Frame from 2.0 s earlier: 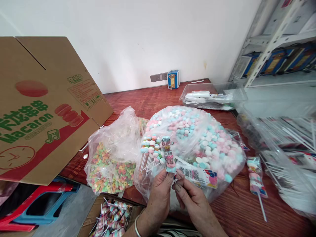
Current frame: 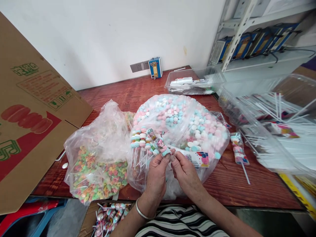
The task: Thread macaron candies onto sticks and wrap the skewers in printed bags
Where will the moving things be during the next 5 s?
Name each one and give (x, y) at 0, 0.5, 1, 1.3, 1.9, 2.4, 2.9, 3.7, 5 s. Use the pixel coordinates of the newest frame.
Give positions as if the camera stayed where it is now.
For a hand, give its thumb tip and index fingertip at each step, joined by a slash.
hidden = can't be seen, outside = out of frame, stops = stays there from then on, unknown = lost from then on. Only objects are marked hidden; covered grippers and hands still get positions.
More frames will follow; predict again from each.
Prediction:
wrapped macaron candy skewer: (159, 144) (163, 143) (157, 139) (156, 141) (167, 147) (167, 146) (167, 139) (191, 145) hidden
left hand: (170, 155)/(172, 150) (168, 154)/(174, 155) (166, 151)/(170, 152) (169, 152)/(172, 155) (173, 156)/(176, 154) (175, 157)/(173, 156) (171, 153)/(171, 158) (178, 150)/(182, 146) unknown
right hand: (171, 156)/(170, 163) (168, 157)/(168, 167) (169, 161)/(167, 168) (168, 157)/(166, 163) (171, 158)/(174, 167) (188, 170)/(186, 171) (230, 169)/(227, 172) (185, 156)/(186, 162) unknown

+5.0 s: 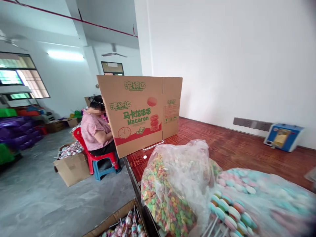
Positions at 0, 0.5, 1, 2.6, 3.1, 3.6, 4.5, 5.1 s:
wrapped macaron candy skewer: hidden outside outside hidden (172, 214) hidden hidden hidden

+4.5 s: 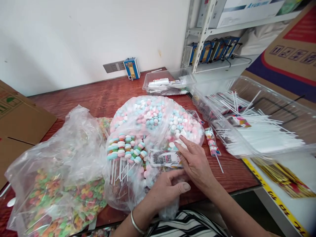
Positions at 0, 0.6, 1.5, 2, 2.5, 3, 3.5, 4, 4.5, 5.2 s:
printed clear candy bag: (167, 159) (164, 155) (160, 154) (158, 155) (119, 179) (82, 199) (108, 165) (108, 166) (119, 159) (133, 153)
macaron candy skewer: hidden hidden hidden hidden hidden (137, 150) (139, 164) (149, 169) (153, 163) (153, 165)
left hand: (190, 184)/(193, 174) (166, 148)/(162, 151) (159, 149)/(157, 150) (157, 149)/(159, 153) (110, 170)/(112, 175) (65, 195)/(71, 199) (100, 162)/(104, 168) (112, 160)/(113, 167) (126, 154)/(125, 156) (140, 147)/(138, 143)
right hand: (181, 152)/(174, 145) (175, 150)/(178, 158) (174, 154)/(168, 158) (166, 163)/(166, 153) (162, 161)/(156, 158) (128, 162)/(129, 170) (166, 182)/(154, 176) (183, 183)/(171, 178) (181, 180)/(175, 178) (174, 176)/(170, 187)

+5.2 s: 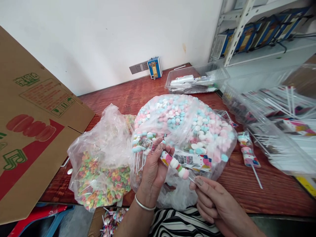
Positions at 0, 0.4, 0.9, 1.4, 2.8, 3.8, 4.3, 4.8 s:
printed clear candy bag: (155, 149) (161, 151) (172, 150) (173, 148) (172, 147) (172, 142) (185, 139) (186, 144)
macaron candy skewer: (174, 163) (172, 160) (175, 154) (174, 150) (173, 148) (172, 142) (185, 139) (186, 144)
left hand: (163, 144)/(160, 140) (161, 142)/(162, 143) (173, 144)/(178, 148) (173, 140)/(178, 147) (170, 137)/(173, 141) (178, 138)/(182, 140) (186, 155)/(185, 150) (192, 163)/(196, 162)
right hand: (197, 178)/(192, 188) (194, 186)/(188, 181) (189, 168)/(188, 177) (187, 165)/(183, 169) (190, 168)/(186, 168) (187, 158)/(186, 167) (193, 158)/(193, 166) (192, 158)/(191, 163)

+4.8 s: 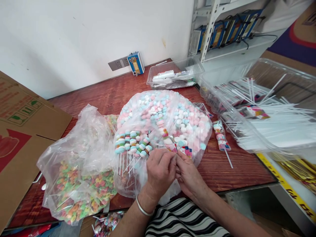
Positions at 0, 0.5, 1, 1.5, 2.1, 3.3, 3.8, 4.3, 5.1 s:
printed clear candy bag: (167, 139) (155, 143) (159, 136) (160, 136) (161, 134) (174, 150) (189, 145) (179, 138) (184, 137)
macaron candy skewer: (167, 139) (155, 143) (159, 136) (160, 136) (162, 135) (174, 150) (188, 146) (179, 138) (182, 138)
gold twist tie: hidden hidden hidden hidden hidden (210, 148) (180, 151) (177, 149) (175, 147)
left hand: (172, 156)/(176, 155) (154, 133)/(155, 129) (168, 143)/(173, 142) (168, 146)/(170, 144) (170, 149)/(172, 147) (169, 148)/(172, 151) (172, 151)/(176, 145) (176, 146)/(176, 149) (170, 149)/(176, 146)
right hand: (172, 151)/(172, 156) (168, 159)/(169, 168) (171, 155)/(171, 163) (170, 155)/(171, 163) (172, 149)/(173, 158) (209, 158)/(209, 162) (182, 157)/(183, 161) (183, 153)/(182, 152) (177, 147)/(174, 153)

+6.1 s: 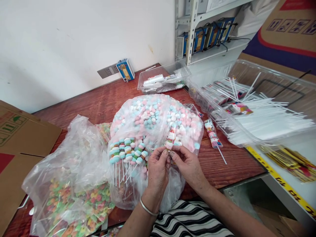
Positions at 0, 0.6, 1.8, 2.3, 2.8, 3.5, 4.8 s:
printed clear candy bag: (171, 137) (171, 178) (147, 175) hidden hidden hidden hidden
macaron candy skewer: (171, 137) (171, 180) (147, 175) hidden hidden hidden hidden
printed clear candy bag: (177, 155) (177, 155) (177, 155) (177, 155) (166, 156) (146, 154) (147, 145)
left hand: (168, 150)/(168, 149) (167, 157)/(168, 160) (158, 183)/(156, 170) unknown
right hand: (171, 152)/(168, 149) (173, 158)/(173, 162) (153, 186)/(158, 190) (190, 145)/(188, 146) (178, 150)/(178, 152) (158, 145)/(157, 149) (157, 141)/(151, 143)

